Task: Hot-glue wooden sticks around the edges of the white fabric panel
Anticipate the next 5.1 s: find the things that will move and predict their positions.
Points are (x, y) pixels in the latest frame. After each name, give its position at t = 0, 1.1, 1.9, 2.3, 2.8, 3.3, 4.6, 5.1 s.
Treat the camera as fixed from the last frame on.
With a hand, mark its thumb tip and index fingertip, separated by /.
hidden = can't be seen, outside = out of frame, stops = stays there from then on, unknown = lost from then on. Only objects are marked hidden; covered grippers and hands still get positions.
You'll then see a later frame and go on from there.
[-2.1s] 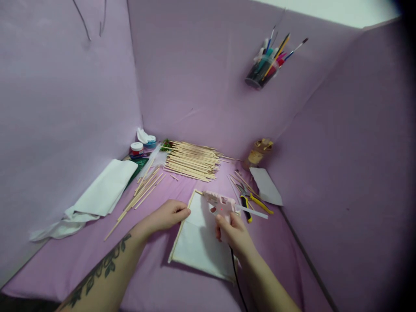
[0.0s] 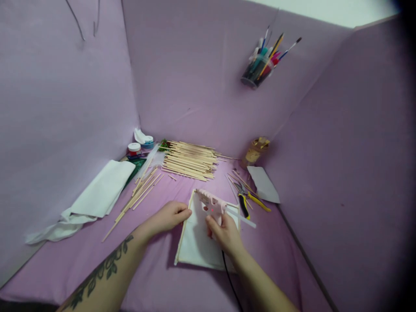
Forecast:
pink hot glue gun: (214, 207) (230, 204) stops
right hand: (204, 216)/(204, 215) (225, 214)/(220, 212) (224, 214)/(219, 214) (224, 214)/(217, 213) (228, 213)/(220, 212) (228, 212)/(221, 212) (226, 213)/(218, 212) (225, 211)/(218, 209)

